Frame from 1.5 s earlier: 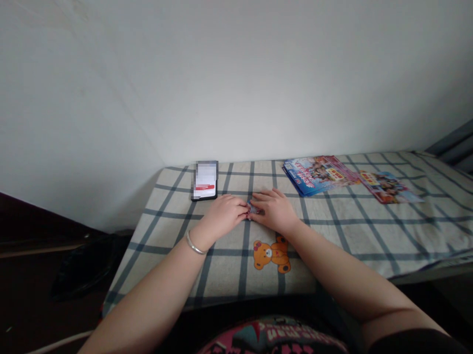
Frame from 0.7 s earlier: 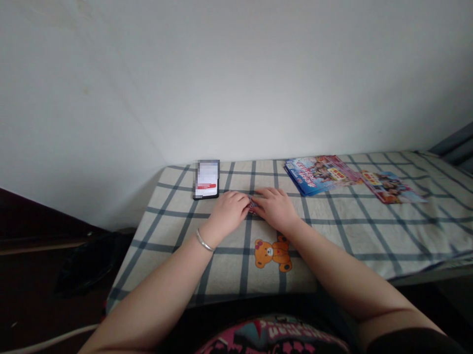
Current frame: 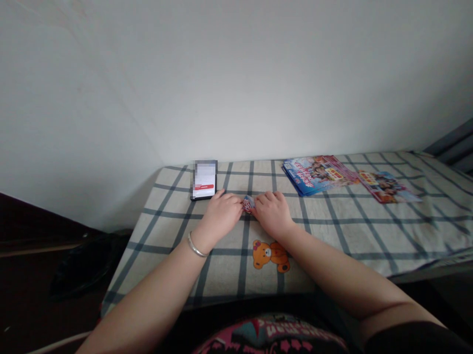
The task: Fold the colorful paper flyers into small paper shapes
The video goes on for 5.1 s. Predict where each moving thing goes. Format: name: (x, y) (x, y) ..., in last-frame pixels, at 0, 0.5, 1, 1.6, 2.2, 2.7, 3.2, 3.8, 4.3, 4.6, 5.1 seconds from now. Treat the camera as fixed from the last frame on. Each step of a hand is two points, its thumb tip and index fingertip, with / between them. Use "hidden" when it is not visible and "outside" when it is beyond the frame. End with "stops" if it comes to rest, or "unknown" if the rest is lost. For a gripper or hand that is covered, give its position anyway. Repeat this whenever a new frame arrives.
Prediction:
left hand: (241, 207)/(242, 209) (245, 207)/(246, 196) (245, 203)/(248, 197) (246, 203)/(244, 207) (247, 204)/(246, 201) (248, 204)/(245, 205) stops

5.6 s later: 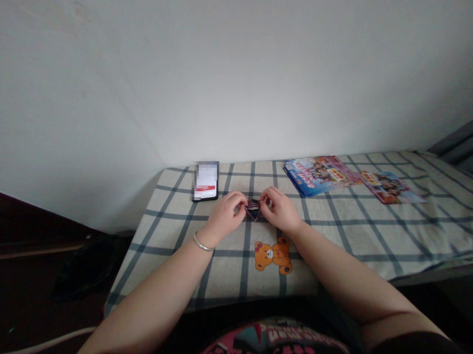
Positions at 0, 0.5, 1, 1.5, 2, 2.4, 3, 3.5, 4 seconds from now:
left hand: (241, 207)/(247, 207) (241, 203)/(240, 205) (236, 203)/(242, 203) (249, 209)/(253, 203) (248, 209)/(251, 205) (248, 211)/(253, 207) (249, 212)/(252, 210) (248, 210)/(251, 209) (246, 205)/(247, 208)
right hand: (263, 203)/(261, 204) (268, 202)/(265, 199) (270, 202)/(265, 206) (265, 204)/(261, 207) (260, 207)/(256, 204) (261, 207)/(255, 205) (260, 209)/(253, 208) (259, 208)/(255, 209) (259, 212)/(256, 209)

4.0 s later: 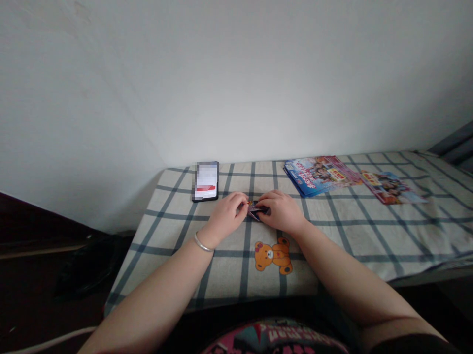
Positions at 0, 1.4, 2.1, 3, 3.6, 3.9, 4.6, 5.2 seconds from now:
left hand: (246, 205)/(248, 208) (250, 211)/(250, 212) (246, 206)/(247, 207) (250, 211)/(244, 211) (249, 206)/(244, 207) (249, 208)/(247, 206) (252, 213)/(251, 210) (252, 213)/(252, 210)
right hand: (259, 212)/(256, 209) (260, 210)/(258, 210) (261, 208)/(262, 205) (259, 207)/(260, 209) (256, 207)/(258, 204) (254, 209)/(256, 204) (255, 218)/(260, 214) (257, 211)/(271, 215)

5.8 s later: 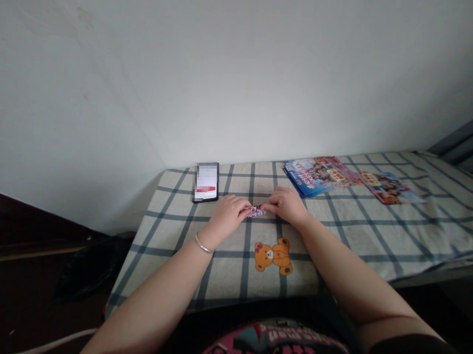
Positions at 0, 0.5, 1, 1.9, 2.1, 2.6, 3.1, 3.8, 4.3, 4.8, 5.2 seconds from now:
small folded paper flyer boat: (256, 210) (252, 212) (253, 208) (253, 207) (253, 206) (252, 202) (253, 201) (252, 200) (251, 199) (254, 190) (252, 189)
left hand: (252, 212)/(249, 211) (251, 212)/(249, 213) (248, 208)/(245, 209) (247, 207)/(246, 209) (246, 206)/(246, 204) (246, 208)/(249, 200) (249, 213)/(247, 209) (250, 210)/(252, 209) (245, 208)/(249, 205) (248, 210)/(253, 206) (249, 212)/(249, 213)
right hand: (260, 207)/(273, 211) (253, 213)/(257, 213) (259, 208)/(262, 208) (260, 207)/(262, 208) (260, 207)/(259, 205) (259, 209)/(257, 201) (264, 201)/(260, 199) (257, 203)/(256, 205) (261, 206)/(257, 201) (270, 196)/(264, 195) (266, 191)/(262, 191)

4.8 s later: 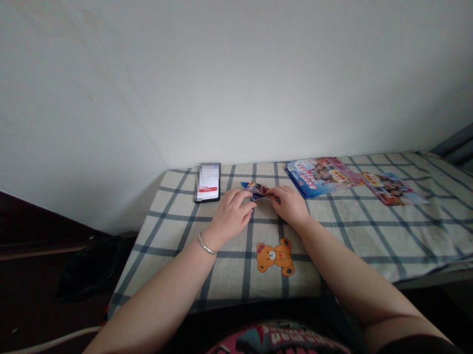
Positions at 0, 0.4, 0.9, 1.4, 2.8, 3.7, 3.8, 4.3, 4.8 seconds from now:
small folded paper flyer boat: (256, 191) (254, 190) (251, 176) (249, 167) (243, 164) stops
colorful flyer with orange back: (319, 176) (319, 176) (319, 176) (319, 176) (319, 176) (318, 173) (315, 174) (288, 187) (266, 193)
left hand: (250, 210)/(255, 207) (250, 213)/(251, 213) (248, 211)/(251, 210) (248, 211)/(252, 209) (248, 212)/(252, 209) (247, 212)/(252, 209) (247, 212)/(252, 209) (247, 211)/(252, 202) (254, 224)/(258, 208)
right hand: (272, 197)/(266, 195) (268, 192)/(263, 191) (262, 179)/(260, 178) (260, 171)/(257, 169) (299, 187)/(306, 176) (306, 187)/(306, 190) (301, 189)/(303, 192) (274, 208)/(274, 212) (268, 218)/(268, 222)

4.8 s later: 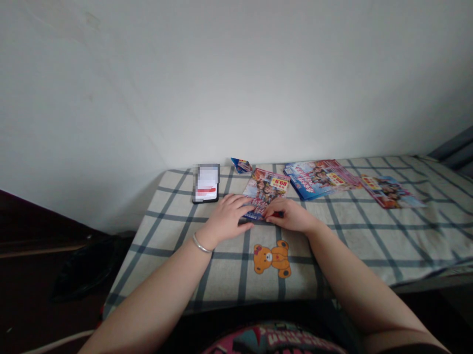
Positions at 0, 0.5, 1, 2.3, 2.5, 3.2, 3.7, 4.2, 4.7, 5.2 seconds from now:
colorful flyer with orange back: (264, 195) (262, 195) (256, 200) (265, 210) (264, 210) (260, 205) (260, 204) (262, 205) (257, 213) (257, 217)
left hand: (252, 226)/(256, 209) (248, 215)/(253, 212) (250, 224)/(255, 224) (246, 210)/(251, 201) (243, 204)/(248, 198) (249, 213)/(246, 195) (251, 213)/(246, 189) (247, 211)/(250, 194) (244, 207)/(251, 195) (243, 206)/(256, 201)
right hand: (266, 220)/(266, 223) (270, 218)/(268, 216) (268, 222)/(265, 223) (278, 220)/(279, 224) (274, 216)/(274, 217) (269, 202)/(268, 197) (268, 200)/(270, 198) (271, 199)/(273, 196) (267, 204)/(268, 203) (266, 205)/(266, 206)

